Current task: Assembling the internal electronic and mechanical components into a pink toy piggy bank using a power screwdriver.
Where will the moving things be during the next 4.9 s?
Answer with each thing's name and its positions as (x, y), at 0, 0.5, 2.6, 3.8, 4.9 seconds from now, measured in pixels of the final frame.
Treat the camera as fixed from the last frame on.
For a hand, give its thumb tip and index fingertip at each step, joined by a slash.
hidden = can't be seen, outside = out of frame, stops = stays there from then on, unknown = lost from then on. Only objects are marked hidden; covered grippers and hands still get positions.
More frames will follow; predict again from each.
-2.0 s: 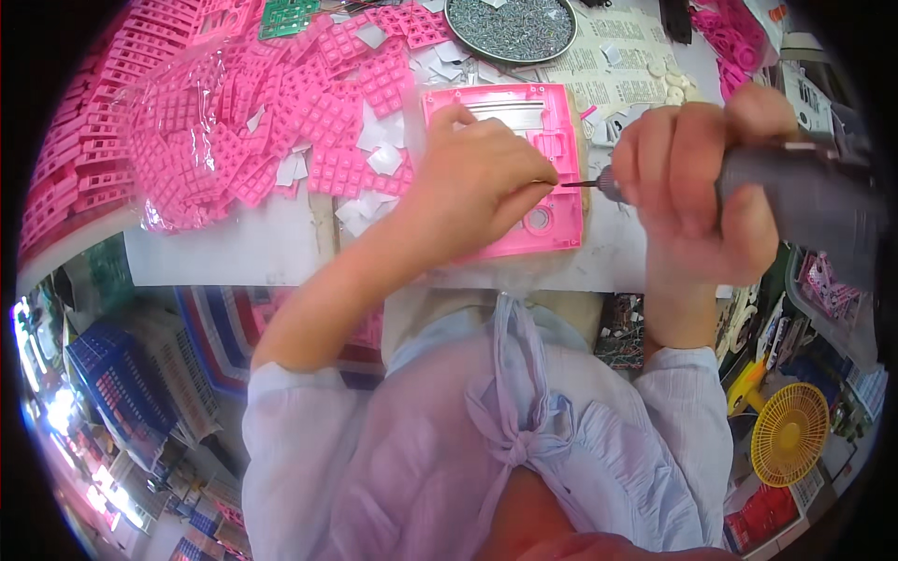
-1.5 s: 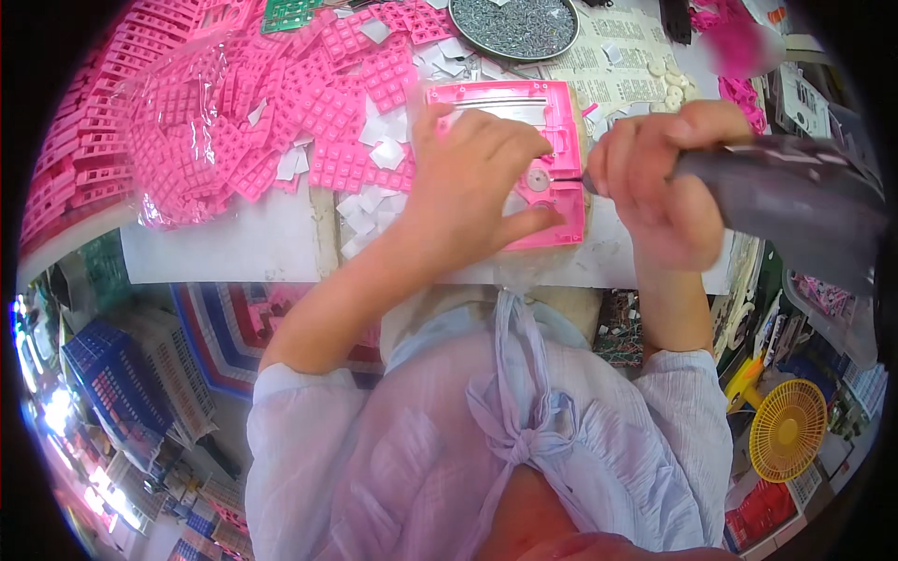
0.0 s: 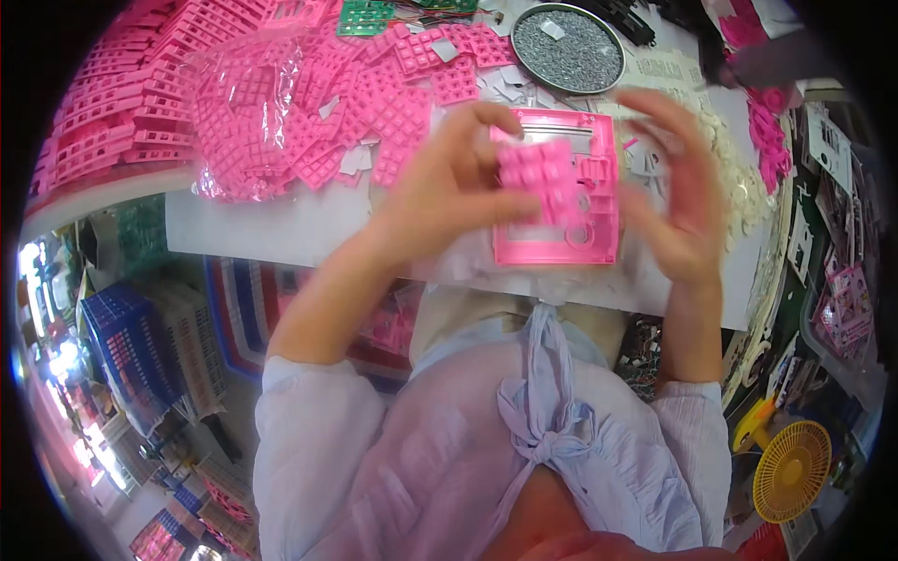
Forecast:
pink button keypad: (537, 180) (554, 198) (532, 180) stops
brown circuit board with wires: hidden hidden outside (425, 26) (565, 183)
green circuit board with wires: hidden hidden hidden outside (404, 116)
left hand: (530, 211)/(525, 125) (486, 220)/(486, 197) outside (431, 66)/(416, 8) (516, 190)/(533, 154)
right hand: (616, 180)/(630, 104) (548, 192)/(548, 177) (545, 182)/(545, 151) outside (615, 191)/(615, 191)

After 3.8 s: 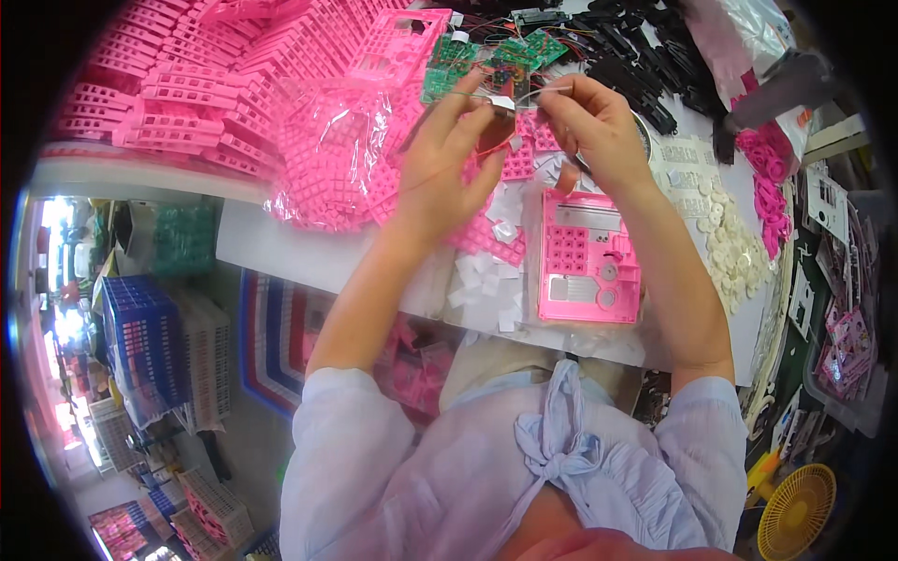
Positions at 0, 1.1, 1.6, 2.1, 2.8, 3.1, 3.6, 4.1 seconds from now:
brown circuit board with wires: (497, 119) (596, 251) (516, 200) (516, 215) (546, 276) (594, 337) (585, 324) (574, 250)
green circuit board with wires: (505, 79) (481, 190) stops
small white backing paper: (502, 102) hidden hidden hidden hidden (635, 354) (608, 333) (582, 314)
left hand: (497, 152)/(494, 104) (561, 256)/(573, 230) (494, 205)/(522, 195) (494, 225)/(518, 200) (522, 271)/(542, 258) (562, 331)/(574, 326) (561, 350)/(572, 321) (536, 369)/(544, 300)
right hand: (543, 99)/(539, 101) (630, 256)/(631, 256) (597, 250)/(600, 222) (583, 240)/(570, 239) (644, 354)/(630, 357) (679, 386)/(674, 301) (605, 315)/(594, 285) (577, 235)/(565, 217)

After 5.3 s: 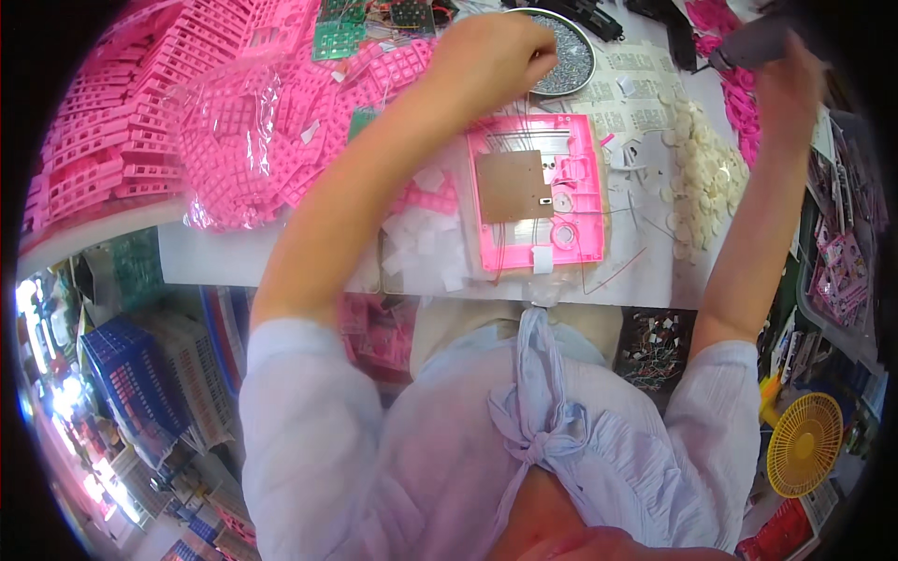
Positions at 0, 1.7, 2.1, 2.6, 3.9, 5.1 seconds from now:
gray power screwdriver: (765, 42) (738, 192) (686, 125) (708, 136) (617, 89) (680, 164)
left hand: (545, 71)/(535, 65) (534, 229)/(521, 225) (520, 221)/(505, 215) (518, 212)/(514, 207) (518, 20)/(506, 23) (485, 232)/(482, 221)

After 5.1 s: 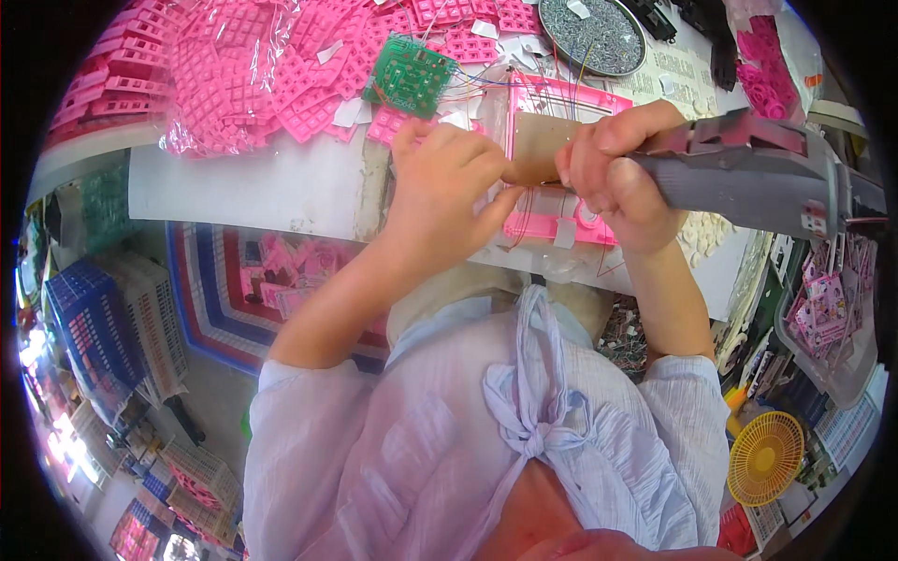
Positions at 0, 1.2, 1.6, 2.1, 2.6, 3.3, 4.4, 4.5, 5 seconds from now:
gray power screwdriver: (730, 174) hidden hidden (799, 117) (799, 117) hidden hidden hidden hidden
small white backing paper: (564, 234) hidden hidden hidden hidden hidden (552, 191) (553, 191) (538, 194)
left hand: (508, 193)/(511, 180) (529, 195)/(531, 183) (530, 194)/(527, 186) (519, 185)/(524, 181) (527, 193)/(528, 187) (524, 191)/(524, 187) (538, 191)/(540, 189) (541, 193)/(543, 190) (538, 187)/(541, 177)
right hand: (595, 164)/(603, 150) (556, 188)/(559, 177) (558, 193)/(561, 180) (562, 189)/(567, 182) (561, 192)/(563, 181) (562, 195)/(565, 185) (561, 201)/(568, 184) (563, 202)/(568, 186) (552, 223)/(558, 209)

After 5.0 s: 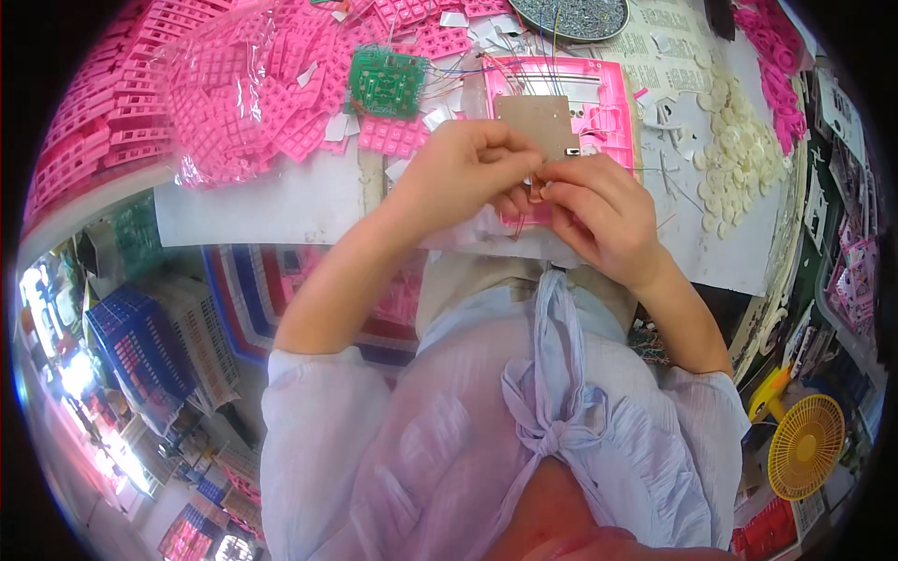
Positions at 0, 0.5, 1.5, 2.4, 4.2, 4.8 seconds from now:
left hand: (532, 171)/(537, 159) (530, 187)/(537, 169) (478, 227)/(477, 225) (483, 138)/(514, 154) (566, 231)/(596, 217) (557, 239)/(607, 215)
right hand: (553, 206)/(554, 191) (550, 205)/(552, 188) (562, 227)/(539, 188) (547, 185)/(551, 182) (621, 228)/(619, 206) (579, 96)/(594, 94)

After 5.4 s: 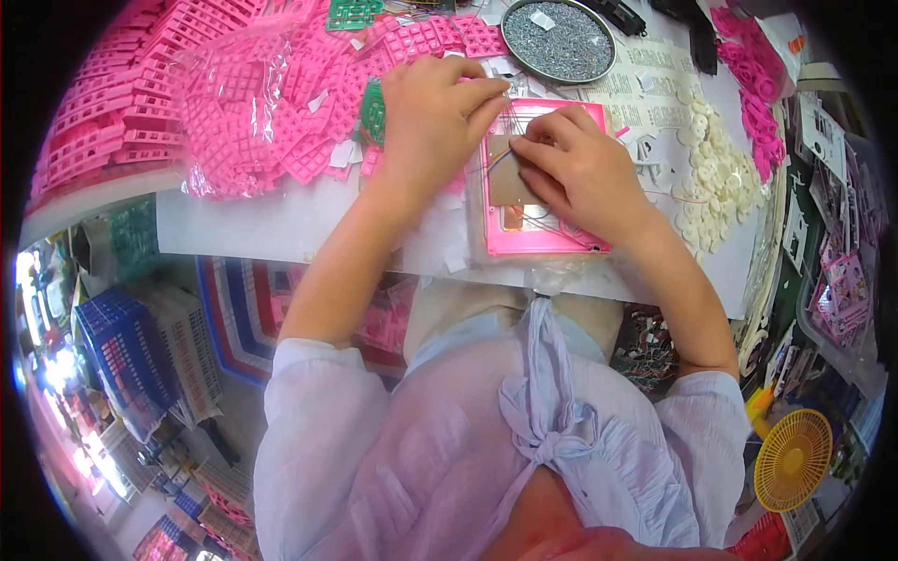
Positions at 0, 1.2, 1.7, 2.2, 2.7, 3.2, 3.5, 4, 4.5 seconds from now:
left hand: (496, 102)/(499, 80) (526, 118)/(523, 110) (547, 143)/(545, 139) (539, 128)/(540, 115) (549, 132)/(543, 120) (550, 129)/(541, 125) (550, 130)/(540, 125) (545, 128)/(532, 123) (544, 75)/(530, 69)
right hand: (531, 167)/(523, 148) (571, 158)/(572, 151) (571, 189)/(574, 179) (579, 171)/(583, 160) (570, 147)/(574, 132) (586, 178)/(570, 162) (585, 173)/(568, 158) (587, 171)/(573, 153) (572, 172)/(563, 151)

